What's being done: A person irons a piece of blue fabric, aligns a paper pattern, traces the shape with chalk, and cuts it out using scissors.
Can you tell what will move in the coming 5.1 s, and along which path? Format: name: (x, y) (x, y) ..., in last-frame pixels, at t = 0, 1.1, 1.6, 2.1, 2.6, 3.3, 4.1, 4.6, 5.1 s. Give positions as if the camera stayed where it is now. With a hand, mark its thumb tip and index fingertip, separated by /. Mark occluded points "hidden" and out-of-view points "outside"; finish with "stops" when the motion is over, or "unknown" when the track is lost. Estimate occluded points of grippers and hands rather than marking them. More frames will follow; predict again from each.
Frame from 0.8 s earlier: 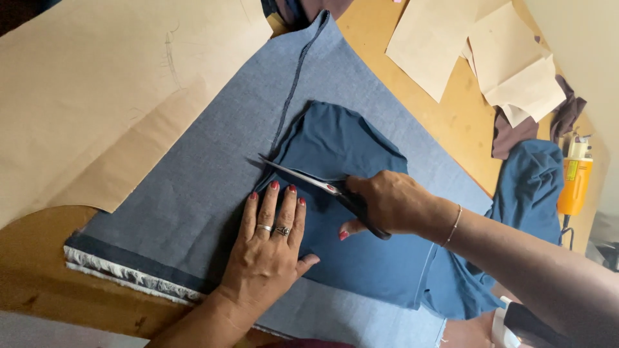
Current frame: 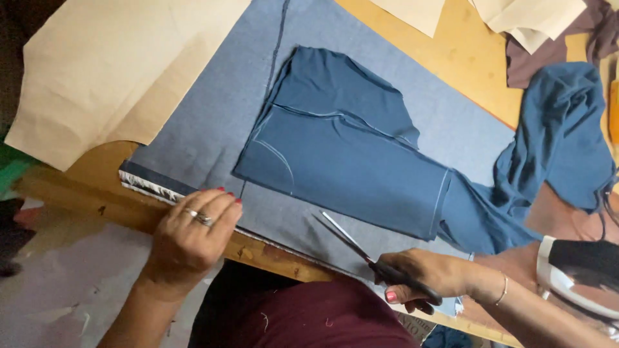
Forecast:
black-handled scissors: (372, 265) (282, 239) (288, 248) (303, 243) (313, 226) (317, 222) (320, 204) (322, 191) (316, 183)
left hand: (232, 197)/(235, 200) (277, 162)/(266, 173) (273, 157)/(264, 171) (263, 154)/(262, 169) (262, 157)/(260, 171) (260, 160)/(263, 175) (257, 165)/(265, 174) (256, 167)/(263, 173) (259, 175)/(267, 174)
right hand: (384, 294)/(389, 284) (265, 257)/(264, 262) (269, 263)/(280, 279) (282, 266)/(306, 274) (293, 252)/(322, 257) (299, 249)/(326, 252) (307, 232)/(329, 226) (313, 219)/(333, 214) (311, 215)/(336, 199)

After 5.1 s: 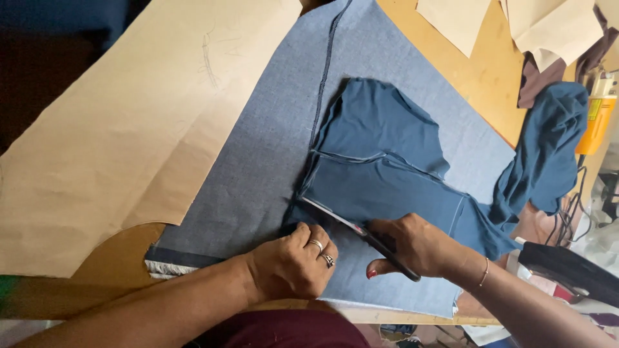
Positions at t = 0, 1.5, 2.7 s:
black-handled scissors: (362, 233) (297, 274) (286, 251)
small blue fabric scrap: (309, 217) (293, 250) (293, 250)
left hand: (322, 250)/(323, 240) (311, 175)/(302, 187) (305, 177)/(299, 188)
right hand: (366, 277)/(382, 249) (285, 300)/(272, 325) (258, 267)/(261, 286)

